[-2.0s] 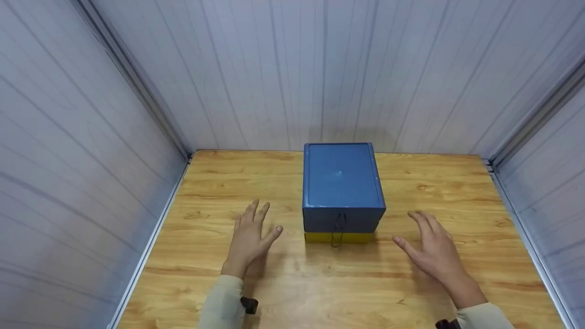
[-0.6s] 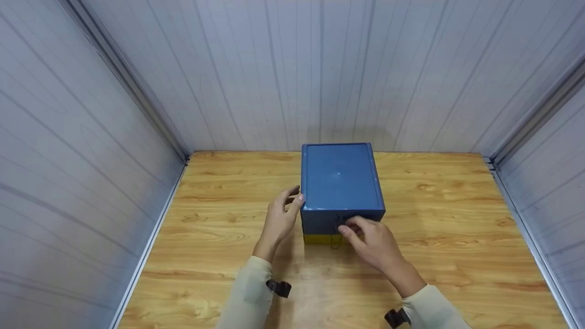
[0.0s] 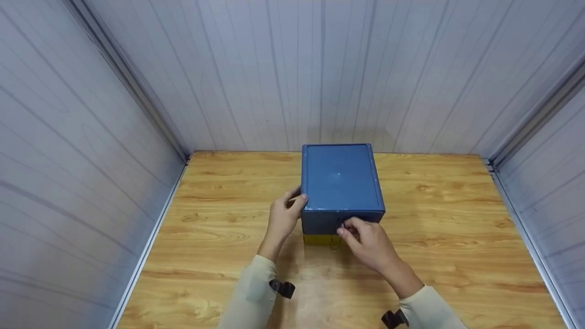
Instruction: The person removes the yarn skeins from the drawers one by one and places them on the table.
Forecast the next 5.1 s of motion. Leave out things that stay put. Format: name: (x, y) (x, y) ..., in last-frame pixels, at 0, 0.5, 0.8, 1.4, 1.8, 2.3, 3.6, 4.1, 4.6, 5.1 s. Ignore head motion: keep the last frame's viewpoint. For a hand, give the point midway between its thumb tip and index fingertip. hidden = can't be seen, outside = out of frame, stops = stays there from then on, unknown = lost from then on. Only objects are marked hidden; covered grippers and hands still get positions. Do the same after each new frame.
blue plastic top drawer: (342, 218) (342, 226) (343, 230) (343, 242) (344, 253) (344, 262) (346, 273) stops
right hand: (336, 228) (337, 240) (338, 245) (338, 260) (338, 271) (339, 281) (344, 290) (353, 280) (349, 258) (334, 243)

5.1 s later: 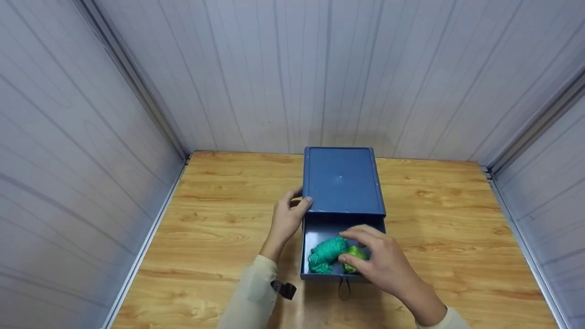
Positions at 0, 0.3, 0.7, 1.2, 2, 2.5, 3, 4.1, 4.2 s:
teal green yarn skein: (327, 252) (327, 252) (327, 253) (327, 250) (336, 234) (351, 223) (375, 210) (405, 210) (406, 212)
right hand: (336, 245) (330, 246) (329, 245) (331, 246) (346, 233) (364, 224) (390, 215) (415, 213) (415, 214)

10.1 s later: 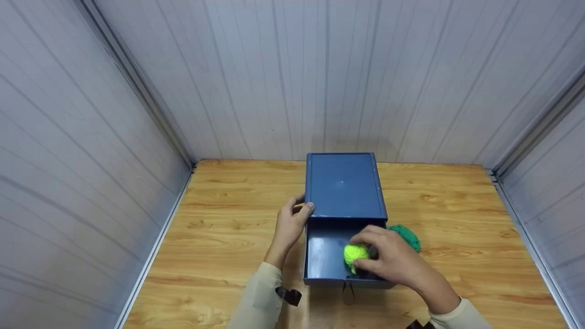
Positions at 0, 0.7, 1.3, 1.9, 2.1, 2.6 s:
neon yellow yarn ball: (356, 256) (382, 234) (408, 228) (422, 228) (426, 231) (432, 237)
right hand: (348, 252) (375, 229) (404, 221) (419, 222) (424, 223) (431, 231)

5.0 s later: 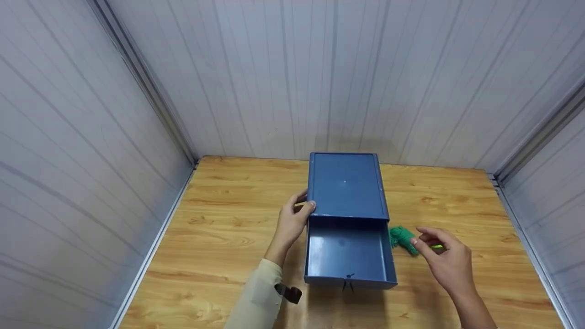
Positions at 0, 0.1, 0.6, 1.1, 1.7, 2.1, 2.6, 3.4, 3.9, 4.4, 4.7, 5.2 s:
blue plastic top drawer: (350, 281) (350, 281) (350, 281) (350, 281) (350, 281) (350, 281) (350, 281) (350, 270) (349, 251) (347, 237) (348, 232) (347, 225)
right hand: (411, 232) (409, 233) (395, 247) (375, 267) (356, 293) (348, 303) (344, 305) (344, 291) (339, 269) (339, 255) (339, 250) (341, 238)

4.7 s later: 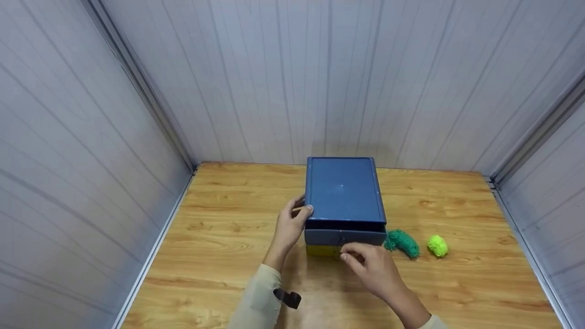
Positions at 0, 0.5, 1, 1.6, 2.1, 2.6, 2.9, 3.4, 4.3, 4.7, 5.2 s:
blue plastic second drawer: hidden (341, 240) (341, 240) (341, 240) (341, 240) (342, 242) (343, 246) (344, 254) (345, 274) (345, 284) (345, 286)
right hand: (337, 253) (339, 242) (342, 238) (343, 251) (337, 254) (337, 256) (337, 261) (339, 271) (341, 294) (341, 305) (343, 305)

